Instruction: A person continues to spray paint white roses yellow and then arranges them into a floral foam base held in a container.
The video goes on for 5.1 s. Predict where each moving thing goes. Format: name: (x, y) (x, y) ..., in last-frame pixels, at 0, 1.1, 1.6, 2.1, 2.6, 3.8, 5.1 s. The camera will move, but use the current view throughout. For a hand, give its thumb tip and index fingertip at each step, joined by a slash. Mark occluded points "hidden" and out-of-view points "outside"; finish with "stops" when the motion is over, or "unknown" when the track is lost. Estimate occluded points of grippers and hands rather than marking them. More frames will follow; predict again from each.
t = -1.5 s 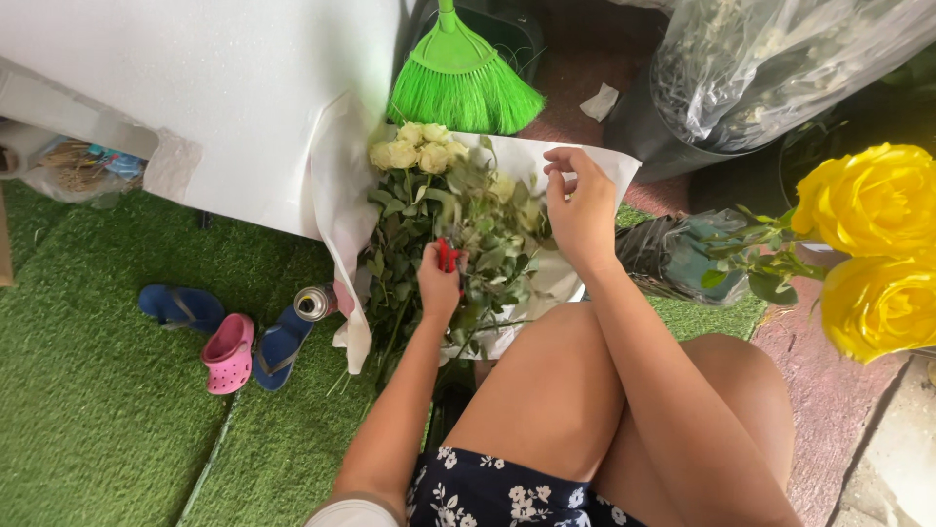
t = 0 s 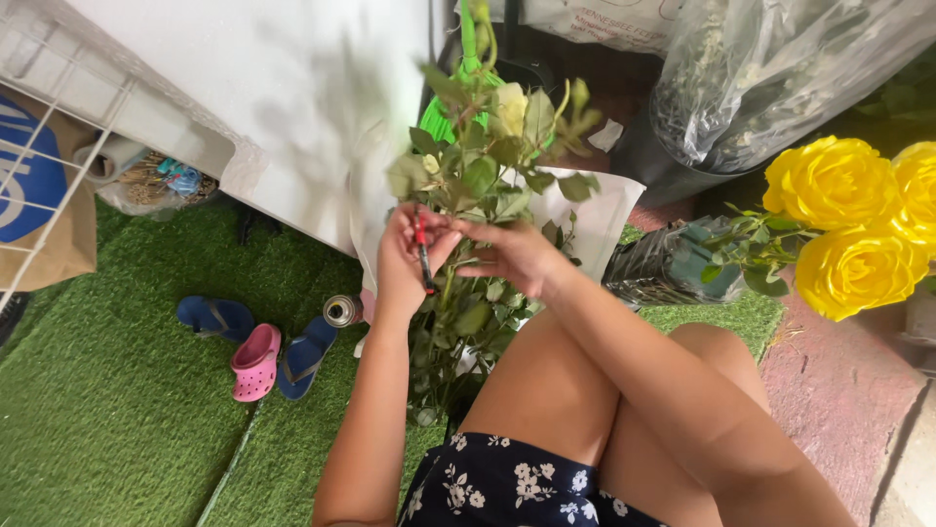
red-handled scissors: (421, 242) (429, 317) (435, 323) (436, 322) (435, 320) (373, 325) (443, 389)
large white rose with stem: (506, 117) (548, 148) (549, 149) (552, 148) (555, 149) (522, 153) (535, 190)
left hand: (454, 236)/(430, 220) (432, 338)/(415, 333) (443, 333)/(422, 335) (443, 335)/(422, 337) (446, 326)/(421, 332) (400, 311)/(383, 311) (465, 398)/(461, 415)
right hand: (455, 223)/(463, 224) (467, 241)/(483, 238) (470, 241)/(485, 235) (472, 240)/(486, 234) (474, 242)/(489, 236) (468, 269)/(476, 251) (473, 273)/(495, 264)

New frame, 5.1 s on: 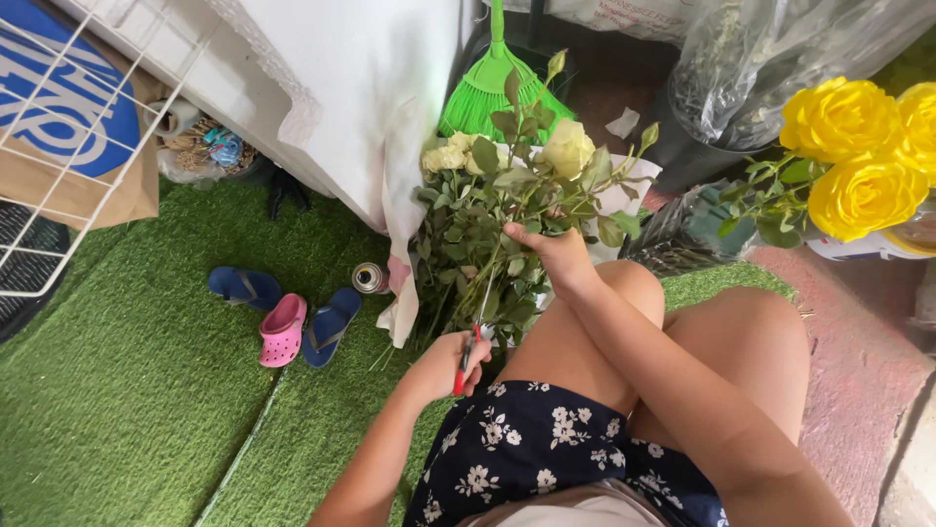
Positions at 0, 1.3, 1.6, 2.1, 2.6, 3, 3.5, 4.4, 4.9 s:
red-handled scissors: (474, 337) (478, 331) (464, 318) (492, 287) (495, 283) (471, 296) (459, 267) (429, 271) (475, 278)
large white rose with stem: (566, 152) (563, 151) (549, 141) (561, 148) (554, 139) (559, 146) (515, 178) (448, 206) (491, 240)
leafy sprig with buds: hidden hidden hidden hidden hidden hidden hidden (613, 188) (574, 211)
left hand: (495, 344)/(490, 363) (491, 338)/(482, 362) (479, 330)/(468, 345) (499, 306)/(490, 316) (497, 295)/(490, 307) (487, 306)/(479, 320) (487, 271)/(470, 265) (455, 259)/(454, 257) (493, 286)/(478, 286)
right hand: (505, 228)/(525, 223) (506, 228)/(525, 209) (515, 241)/(549, 232) (510, 224)/(540, 218) (519, 216)/(531, 209) (524, 215)/(541, 208) (497, 249)/(499, 240) (574, 214)/(610, 212) (555, 247)/(553, 247)

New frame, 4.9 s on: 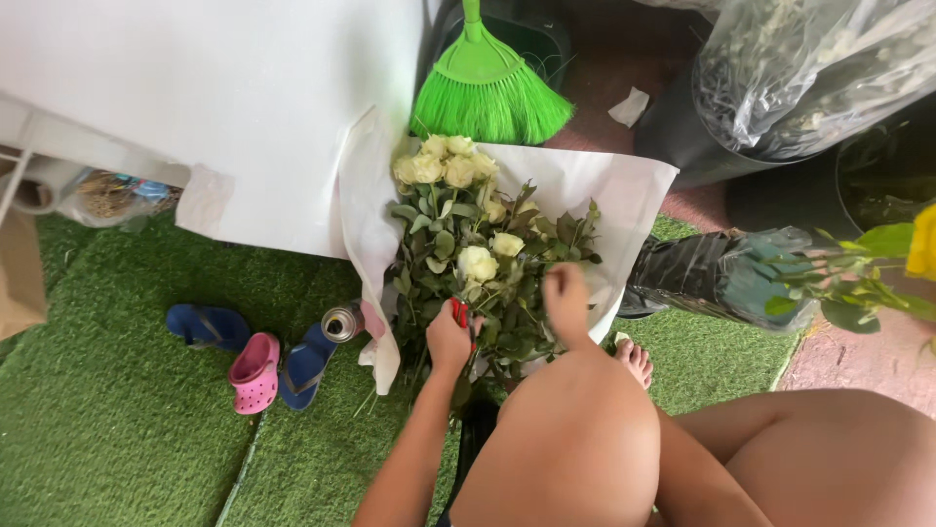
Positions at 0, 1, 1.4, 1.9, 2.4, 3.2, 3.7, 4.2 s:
red-handled scissors: (461, 313) (435, 328) (420, 293) (420, 314) (462, 302) (517, 365) (517, 349) (518, 340)
large white rose with stem: (477, 266) (452, 287) (421, 240) (425, 253) (473, 202) (554, 196) (554, 190) (549, 187)
left hand: (482, 321)/(464, 323) (461, 331)/(448, 337) (436, 276)/(431, 278) (424, 300)/(427, 294) (500, 302)/(481, 295) (548, 376)/(540, 384) (538, 357)/(531, 379) (532, 345)/(531, 366)
right hand: (552, 275)/(549, 272) (485, 284)/(509, 280) (477, 262)/(506, 251) (480, 269)/(494, 237) (480, 276)/(490, 265) (537, 242)/(561, 264) (540, 240)/(546, 238) (527, 238)/(537, 225)

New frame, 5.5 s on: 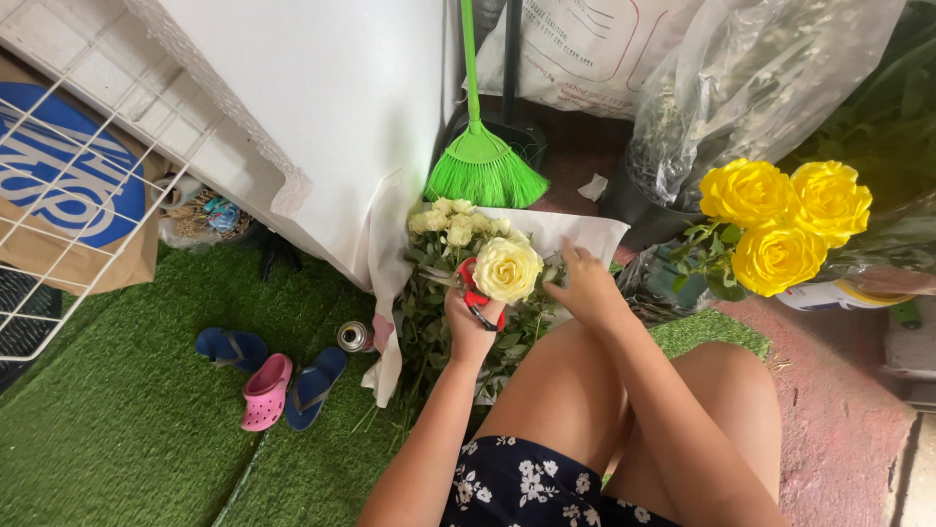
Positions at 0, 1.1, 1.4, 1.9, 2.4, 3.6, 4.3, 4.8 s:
red-handled scissors: (468, 287) (476, 258) (487, 255) (478, 264) (476, 259) (480, 263) (482, 255) (434, 241)
large white rose with stem: (506, 271) (510, 232) (523, 233) (521, 236) (515, 225) (514, 234) (532, 230) (483, 234)
left hand: (513, 282)/(489, 268) (527, 247)/(497, 245) (519, 249)/(492, 249) (514, 254)/(488, 262) (507, 242)/(484, 253) (508, 251)/(487, 256) (524, 251)/(502, 258) (488, 239)/(467, 230)
right hand: (545, 286)/(564, 242) (578, 237)/(577, 245) (526, 252)/(534, 234) (531, 256)/(536, 257) (521, 266)/(526, 262) (539, 251)/(546, 250) (522, 261)/(537, 257) (557, 258)/(572, 236)

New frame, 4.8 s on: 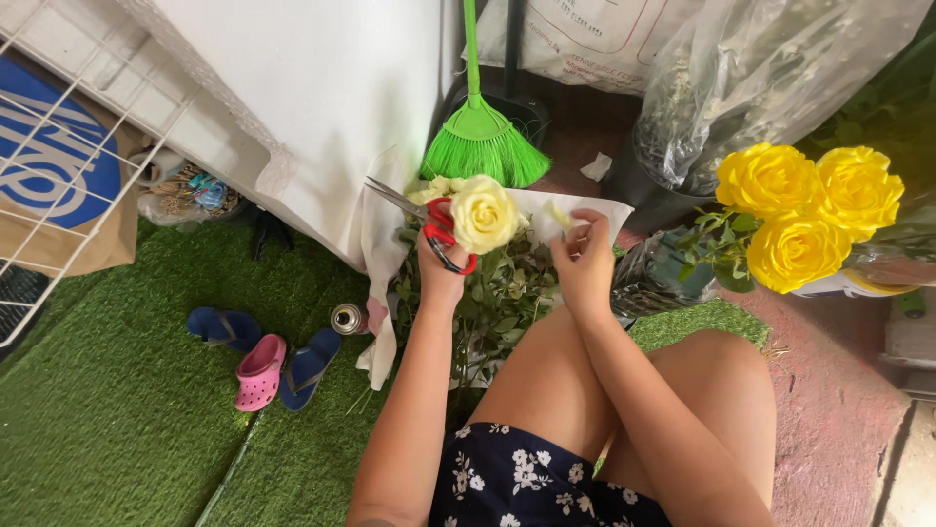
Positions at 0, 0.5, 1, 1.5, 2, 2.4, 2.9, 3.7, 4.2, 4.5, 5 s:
red-handled scissors: (430, 221) (447, 229) (432, 330) (464, 322) (475, 312) (481, 309) (481, 309) (492, 306) stops
large white rose with stem: (483, 215) (547, 205) (558, 181) (609, 172) (591, 165) (580, 159) (609, 158) (576, 149) (574, 148) (570, 147) (579, 151)
left hand: (488, 220)/(465, 210) (502, 224)/(482, 212) (442, 344)/(435, 337) (474, 344)/(461, 333) (489, 334)/(473, 319) (492, 327)/(481, 318) (494, 331)/(482, 316) (497, 326)/(490, 317) (497, 328)/(488, 315) (500, 326)/(488, 310) (495, 319)/(486, 309)
right hand: (560, 240)/(576, 218) (529, 244)/(532, 242) (531, 227)/(537, 230) (551, 215)/(554, 208) (539, 218)/(541, 208) stops

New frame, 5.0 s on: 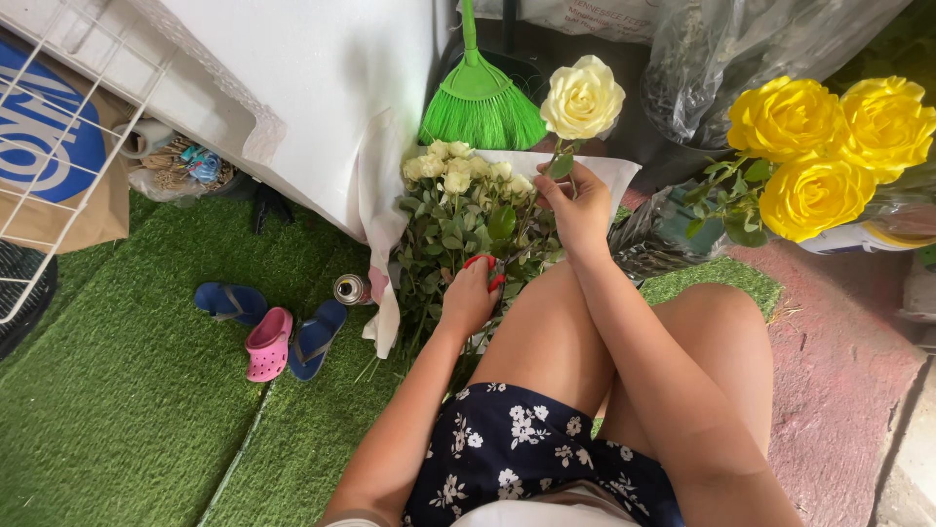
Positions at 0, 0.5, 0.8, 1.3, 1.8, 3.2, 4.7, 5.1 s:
red-handled scissors: (488, 268) (490, 275) (483, 282) (483, 308) (487, 300) (430, 298) hidden hidden
large white rose with stem: (582, 101) (585, 102) (618, 103) (616, 104) (598, 107) (568, 145) (534, 159) (539, 153)
spray paint can: (351, 288) (351, 288) (351, 288) (351, 288) (351, 288) (351, 288) (505, 235) (512, 228)
left hand: (500, 285)/(490, 275) (496, 287)/(487, 282) (483, 298)/(473, 293) (492, 317)/(500, 319) (499, 307)/(503, 309) (352, 308)/(308, 297) (530, 213)/(504, 161) (537, 215)/(529, 165)
right hand: (539, 174)/(540, 167) (538, 176)/(543, 177) (545, 174)/(550, 169) (543, 173)/(550, 168) (536, 176)/(540, 172) (520, 195)/(529, 189) (560, 180)/(556, 169) (557, 177)/(549, 163)

